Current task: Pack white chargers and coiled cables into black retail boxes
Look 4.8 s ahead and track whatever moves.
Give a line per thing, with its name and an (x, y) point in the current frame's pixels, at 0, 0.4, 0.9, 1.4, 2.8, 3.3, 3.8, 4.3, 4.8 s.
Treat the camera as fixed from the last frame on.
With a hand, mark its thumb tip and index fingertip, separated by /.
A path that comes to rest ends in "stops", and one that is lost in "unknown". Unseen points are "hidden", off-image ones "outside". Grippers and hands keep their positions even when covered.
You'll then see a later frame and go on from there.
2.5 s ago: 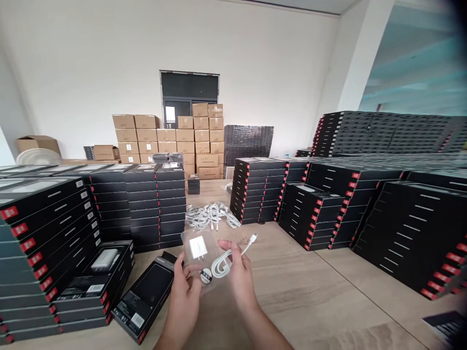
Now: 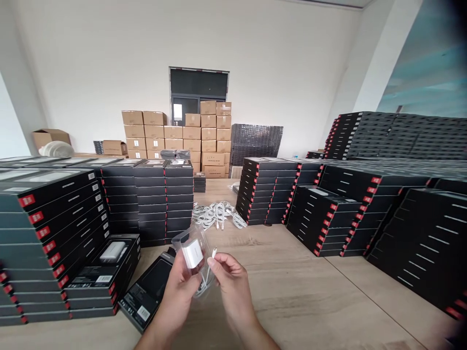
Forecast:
coiled white cable: (202, 284) (203, 280) (202, 289) (203, 290) (196, 297) (194, 292) (198, 289) (190, 289) (198, 276)
clear tray with white charger: (195, 262) (196, 263) (197, 272) (198, 272) (192, 275) (190, 272) (191, 272) (186, 270) (193, 255)
left hand: (204, 269)/(197, 240) (202, 271)/(199, 243) (201, 277)/(200, 245) (205, 275)/(204, 248) (197, 281)/(199, 250) (194, 276)/(194, 244) (192, 276)/(194, 248) (187, 276)/(190, 240) (196, 272)/(189, 242)
right hand: (210, 257)/(211, 260) (215, 253)/(216, 250) (208, 258)/(207, 245) (213, 259)/(206, 250) (210, 265)/(201, 252) (211, 272)/(201, 245) (213, 266)/(200, 246) (206, 266)/(205, 241) (205, 271)/(211, 243)

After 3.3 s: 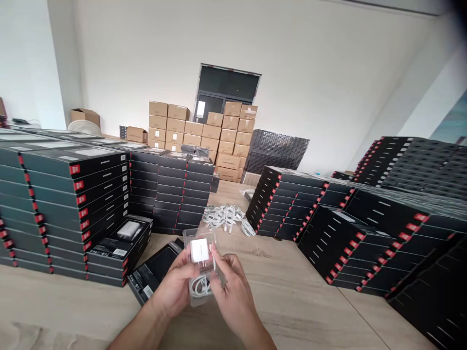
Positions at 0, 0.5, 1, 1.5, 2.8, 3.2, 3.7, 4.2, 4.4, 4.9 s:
coiled white cable: (201, 286) (205, 285) (198, 282) (205, 272) (205, 251) (209, 252) (210, 275) hidden hidden hidden
clear tray with white charger: (201, 266) (202, 267) (197, 263) (204, 251) (217, 248) (221, 248) (223, 266) (231, 258) (222, 287) (219, 279)
black retail box: (155, 273) (155, 273) (155, 273) (155, 273) (171, 283) (174, 265) (196, 275) (225, 283) (223, 282) (219, 277)
left hand: (204, 272)/(207, 241) (203, 271)/(206, 244) (198, 270)/(203, 236) (205, 268)/(200, 238) (183, 287)/(196, 252) (189, 272)/(202, 234) (197, 295)/(214, 244) (217, 278)/(205, 238) (213, 270)/(204, 236) (206, 260)/(208, 258)
right hand: (218, 272)/(212, 243) (222, 267)/(211, 244) (215, 265)/(217, 240) (214, 269)/(222, 243) (244, 254)/(245, 243) (246, 252)/(248, 241) (234, 277)/(228, 262) (257, 251)/(245, 248) (252, 253)/(243, 245) (237, 265)/(241, 267)

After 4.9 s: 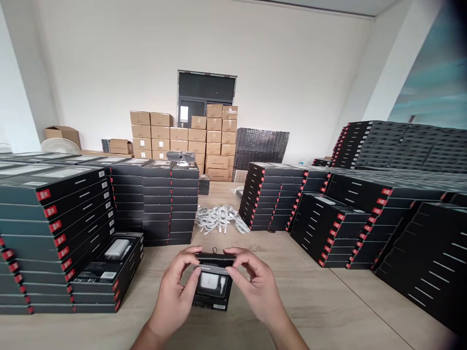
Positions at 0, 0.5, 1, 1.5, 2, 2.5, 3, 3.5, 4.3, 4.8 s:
clear tray with white charger: (212, 284) (212, 287) (213, 265) hidden hidden hidden hidden hidden hidden hidden
black retail box: (212, 282) (212, 285) (214, 273) (120, 254) (119, 252) (108, 251) stops
black retail box: (333, 205) (333, 205) (333, 205) (333, 205) (333, 205) (333, 205) (335, 207) (228, 248) (184, 264) (185, 281)
left hand: (198, 267)/(200, 264) (196, 268)/(204, 265) (214, 302)/(218, 254) (128, 264)/(132, 236) (98, 289)/(132, 272) unknown
right hand: (229, 266)/(233, 267) (228, 268)/(224, 269) (233, 253)/(230, 245) (226, 264)/(220, 262) (225, 268)/(219, 267) (227, 277)/(217, 272) (306, 220)/(312, 202) (233, 269)/(220, 248) (209, 280)/(206, 254) (212, 292)/(205, 270)

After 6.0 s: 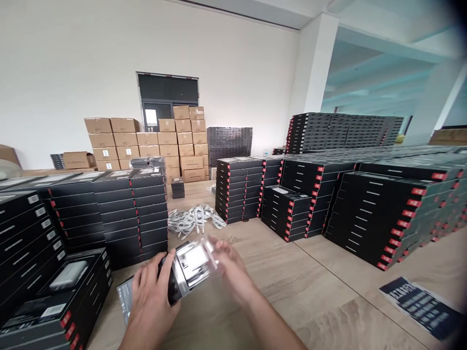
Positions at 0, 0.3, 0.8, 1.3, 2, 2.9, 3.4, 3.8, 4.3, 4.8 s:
black retail box: (150, 291) (142, 303) stops
clear tray with white charger: (192, 265) (221, 283) (209, 304) (210, 320) stops
coiled white cable: hidden hidden hidden (192, 217) (189, 275) (195, 275) (195, 277) (197, 276) (195, 276) (191, 282)
left hand: (167, 290)/(174, 251) (164, 287)/(166, 254) (210, 322)/(216, 293) (184, 276)/(181, 258) (187, 274)/(189, 278) (185, 277)/(195, 286) (192, 286)/(201, 291) (194, 285)/(204, 289) (194, 283)/(202, 285) (186, 278)/(187, 298)
right hand: (210, 253)/(215, 253) (223, 247)/(220, 251) (204, 234)/(204, 234) (196, 223)/(198, 224) (199, 256)/(196, 263) (210, 247)/(203, 256) (203, 253)/(207, 253) (203, 253)/(206, 261) (202, 254)/(205, 261) (211, 250)/(211, 235)

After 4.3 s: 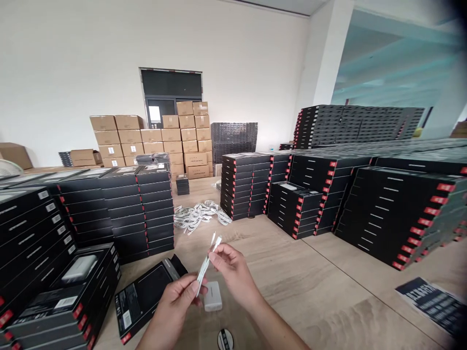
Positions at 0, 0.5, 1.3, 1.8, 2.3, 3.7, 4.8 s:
coiled white cable: (203, 272) (199, 279) (193, 291) (192, 282) (191, 286) (186, 279) (190, 280)
left hand: (202, 279)/(210, 282) (194, 275)/(195, 294) (203, 285)/(199, 298) (201, 286)/(195, 300) (199, 292)/(193, 301) (199, 282)/(194, 288) (196, 277)/(198, 279)
right hand: (209, 251)/(213, 257) (218, 246)/(218, 231) (211, 276)/(209, 280) (205, 268)/(204, 275) (204, 266)/(203, 275) (195, 270)/(193, 265) (198, 270)/(193, 263)

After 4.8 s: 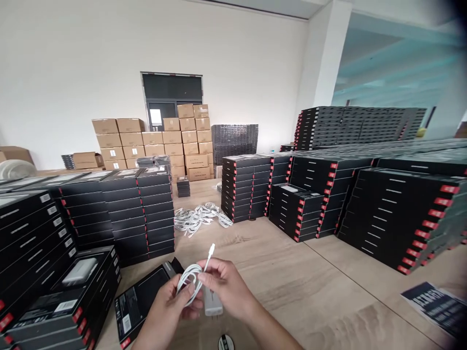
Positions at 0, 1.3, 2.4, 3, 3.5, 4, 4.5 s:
clear tray with white charger: (220, 322) (220, 322) (220, 322) (219, 321) (202, 273) (185, 260) (186, 263)
coiled white cable: (191, 283) (190, 287) (191, 292) (228, 275) (226, 265) (198, 273) (194, 279)
left hand: (197, 280)/(199, 282) (195, 284)/(197, 287) (199, 283)/(198, 288) (206, 326)/(194, 334) (202, 282)/(186, 266) (186, 270)/(179, 263) (185, 273)/(180, 259)
right hand: (199, 274)/(195, 266) (209, 287)/(203, 291) (195, 274)/(193, 272) (232, 239)/(226, 254) (234, 241)/(223, 244) (205, 261)/(204, 242) (204, 262)/(199, 253)

